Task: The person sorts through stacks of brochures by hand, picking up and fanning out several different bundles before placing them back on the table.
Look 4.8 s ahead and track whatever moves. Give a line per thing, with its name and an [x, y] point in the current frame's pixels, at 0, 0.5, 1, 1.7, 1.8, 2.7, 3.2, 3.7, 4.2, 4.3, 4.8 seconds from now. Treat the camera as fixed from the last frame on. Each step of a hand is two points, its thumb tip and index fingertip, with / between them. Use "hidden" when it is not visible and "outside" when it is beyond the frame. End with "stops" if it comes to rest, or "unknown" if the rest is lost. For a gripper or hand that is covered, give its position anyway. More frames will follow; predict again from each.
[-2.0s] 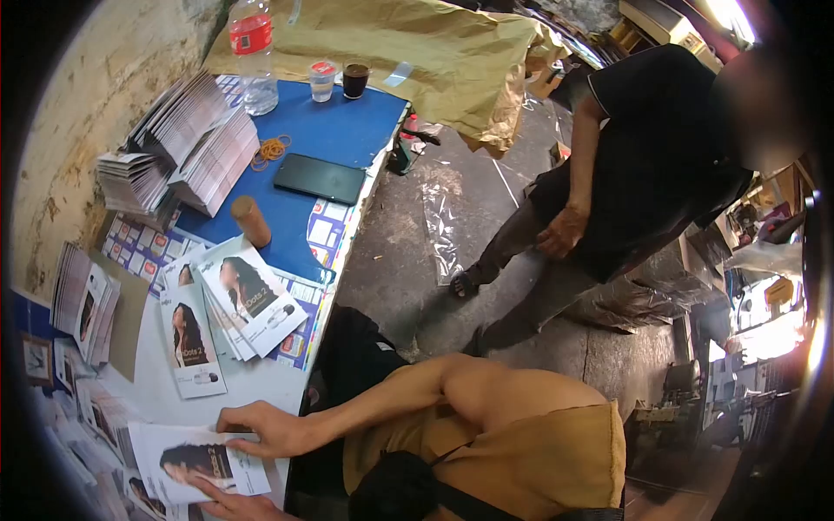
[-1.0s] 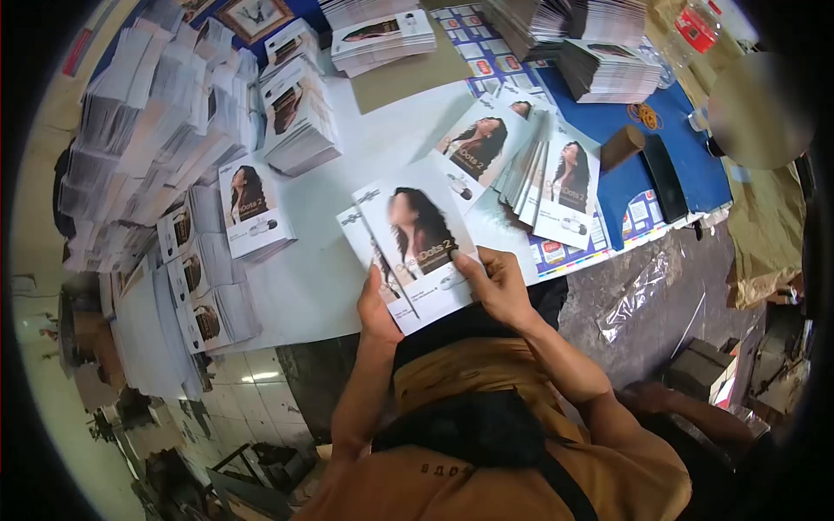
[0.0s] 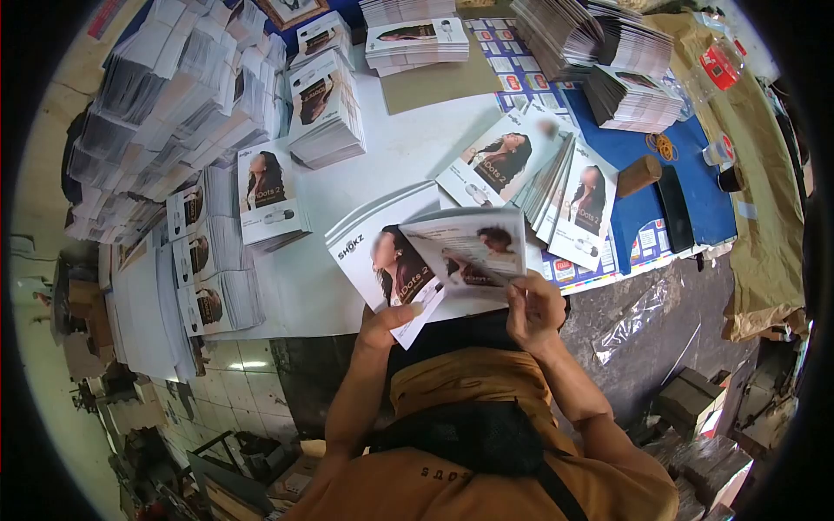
bundle of brochures: [424, 260] [452, 264] [445, 267] [443, 253] [444, 254] [473, 255] [483, 251] [479, 258] [474, 242] stops
left hand: [396, 318]/[404, 251] [414, 297]/[421, 244] [425, 279]/[443, 252] [403, 267]/[415, 249] [413, 274]/[411, 246] [456, 269]/[444, 257] [462, 268]/[449, 252] [454, 265]/[445, 252] [443, 259]/[425, 238] [441, 259]/[425, 238] [446, 258]/[404, 239]
right hand: [516, 286]/[515, 281] [511, 252]/[506, 258] [486, 262]/[485, 257] [476, 263]/[482, 243] [473, 265]/[484, 241] [480, 270]/[483, 254] [481, 268]/[485, 243] [478, 262]/[481, 249] [476, 257]/[479, 230] stops

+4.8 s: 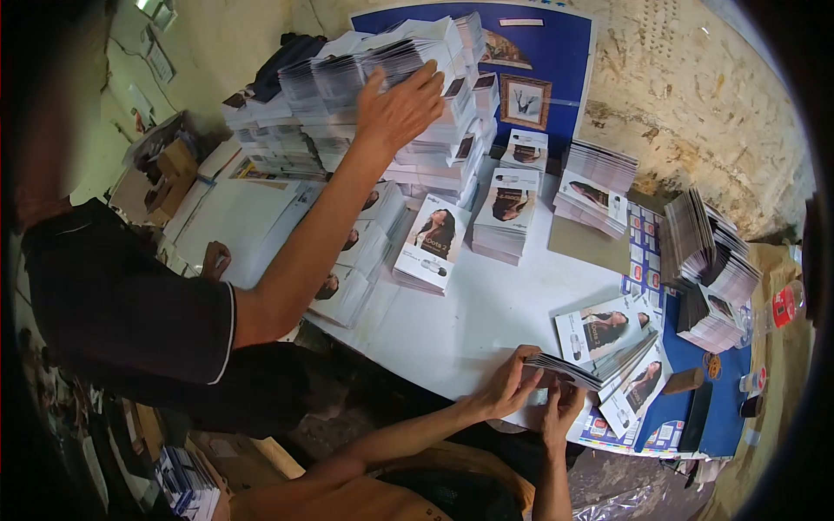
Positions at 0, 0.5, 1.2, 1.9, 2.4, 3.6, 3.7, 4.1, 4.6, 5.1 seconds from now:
bundle of brochures: [563, 373] [562, 371] [561, 373] [559, 374] [546, 373] [659, 397] stops
folded brochure: [597, 328] [597, 328] [597, 328] [597, 328] [597, 328] [539, 340] [538, 338] [543, 332] [536, 319] [541, 303]
left hand: [536, 376]/[531, 347] [536, 374]/[536, 351] [535, 376]/[538, 356] [535, 374]/[537, 357] [532, 374]/[537, 362] [537, 375]/[527, 320] [534, 372]/[525, 314] [538, 363]/[528, 328] [505, 309]/[508, 299] [516, 294]/[520, 281]
right hand: [557, 382]/[563, 369] [556, 383]/[565, 370] [554, 385]/[562, 372] [555, 385]/[561, 372] [556, 386]/[564, 373] [636, 422]/[658, 413] [635, 422]/[656, 413] [635, 422]/[654, 414] stops

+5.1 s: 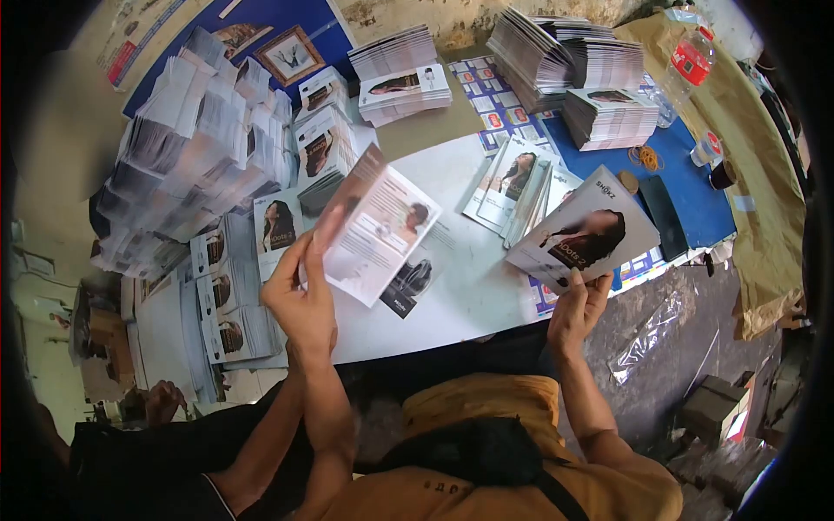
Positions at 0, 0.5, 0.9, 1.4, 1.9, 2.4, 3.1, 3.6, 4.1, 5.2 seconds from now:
bundle of brochures: [585, 233] [581, 235] [580, 239] [531, 231] [517, 252] [536, 245] [447, 282] [485, 283] [481, 265] [470, 240]
folded brochure: [374, 228] [383, 232] [354, 226] [381, 271] hidden hidden hidden hidden hidden hidden
folded brochure: [412, 283] [412, 283] [412, 283] [412, 283] [426, 255] [394, 258] hidden hidden hidden hidden
left hand: [319, 247]/[319, 231] [392, 236]/[364, 218] [350, 228]/[341, 226] [361, 276]/[368, 247] [427, 254]/[401, 233] [392, 261]/[396, 250] [442, 292]/[432, 261] [452, 295]/[447, 276] [446, 286]/[445, 267] [448, 267]/[429, 231]
right hand: [575, 276]/[590, 257] [574, 275]/[591, 252] [570, 279]/[588, 256] [532, 273]/[544, 249] [531, 280]/[531, 259] [547, 272]/[545, 252] [489, 296]/[475, 258] [490, 283]/[488, 274] [490, 282]/[490, 264] [484, 263]/[472, 243]

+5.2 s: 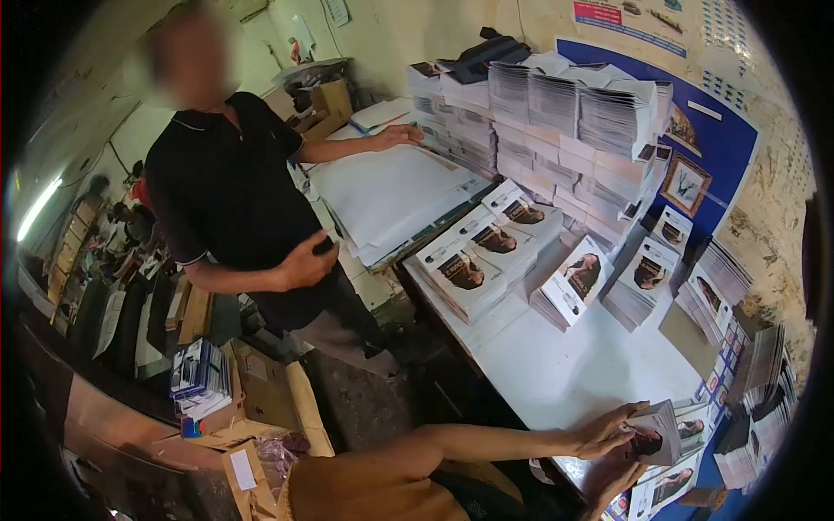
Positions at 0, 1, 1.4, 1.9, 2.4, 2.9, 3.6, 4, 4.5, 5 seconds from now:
bundle of brochures: [650, 435] [649, 433] [657, 430] [653, 437] [650, 434] [649, 439] [673, 432] [637, 438] [641, 449] [681, 485]
left hand: [632, 435]/[646, 405] [626, 265]/[603, 209] [628, 437]/[652, 407] [627, 431]/[633, 410] [623, 427]/[636, 405] [627, 429]/[636, 414] [653, 417]/[661, 405] [615, 438]/[621, 430] [622, 447]/[631, 430] [646, 485]/[663, 464]
right hand: [636, 453]/[642, 435] [641, 456]/[650, 448] [640, 456]/[652, 447] [639, 451]/[654, 446] [636, 445]/[644, 439] [633, 452]/[653, 441] [652, 445]/[667, 436] [625, 462]/[646, 451] [631, 472]/[648, 466] [651, 500]/[672, 495]

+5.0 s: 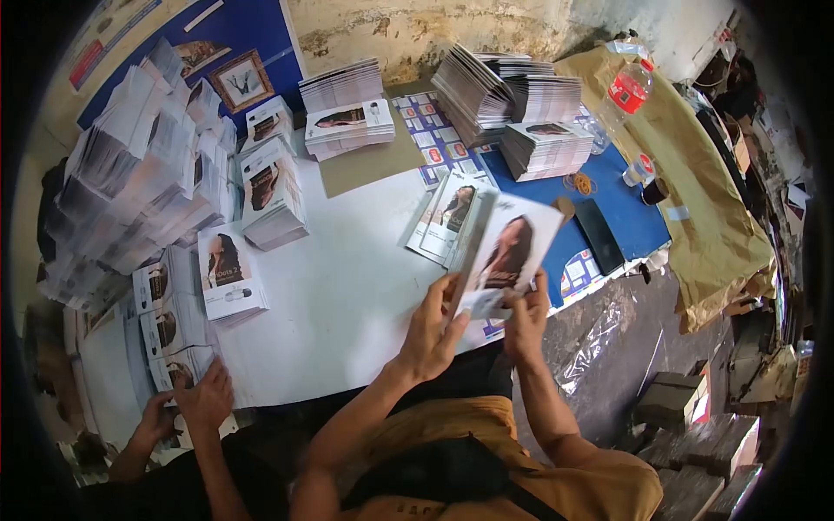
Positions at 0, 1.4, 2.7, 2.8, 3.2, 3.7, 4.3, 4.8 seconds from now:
bundle of brochures: [508, 257] [514, 259] [422, 291] [423, 292] [415, 283] [378, 276] [371, 297] [385, 293]
fanned pile of brochures: [451, 219] [472, 234] hidden hidden hidden hidden hidden hidden
left hand: [466, 314]/[457, 278] [498, 224]/[464, 224] [427, 353]/[361, 258] [422, 362]/[355, 256] [408, 353]/[346, 269] [398, 318]/[344, 272] [370, 354]/[335, 284] [79, 308]/[86, 299]
right hand: [506, 292]/[520, 263] [527, 285]/[534, 263] [457, 310]/[448, 276] [460, 306]/[449, 275] [472, 314]/[455, 288] [409, 301]/[390, 290] [400, 299]/[386, 293] [410, 307]/[412, 299]

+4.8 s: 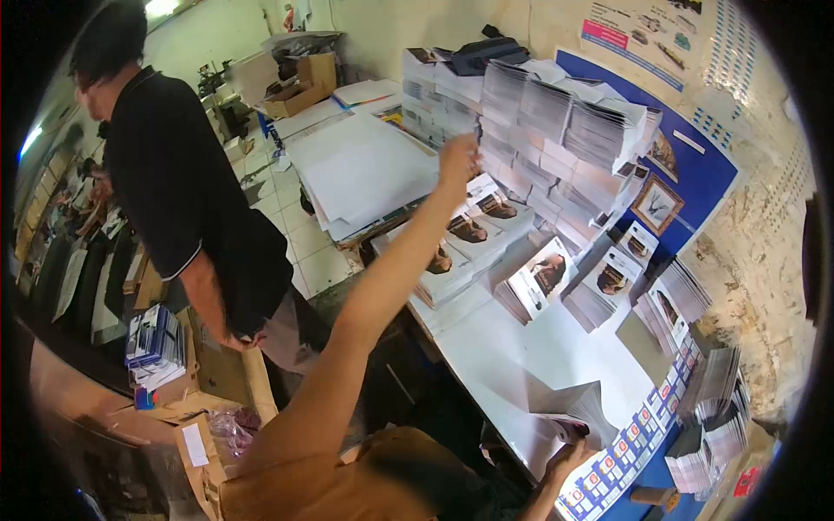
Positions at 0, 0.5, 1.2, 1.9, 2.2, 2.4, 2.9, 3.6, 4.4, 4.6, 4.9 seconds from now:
bundle of brochures: [576, 414] [571, 419] [572, 419] [603, 420] [600, 417] [590, 416] [590, 418] [587, 414] [599, 417] stops
left hand: [470, 135]/[473, 139] [525, 97]/[496, 109] [529, 105]/[504, 106] [590, 399]/[610, 374] [584, 396]/[609, 368] [592, 324]/[604, 310] [502, 133]/[524, 161] [506, 135]/[542, 138] [581, 394]/[608, 367] stops
right hand: [574, 436]/[576, 435] [572, 440]/[575, 430] [578, 439]/[579, 427] [590, 448]/[590, 437] [592, 446]/[585, 436] [590, 438]/[586, 428] [592, 438]/[591, 424] [591, 437]/[588, 424] [585, 438]/[585, 428] stops

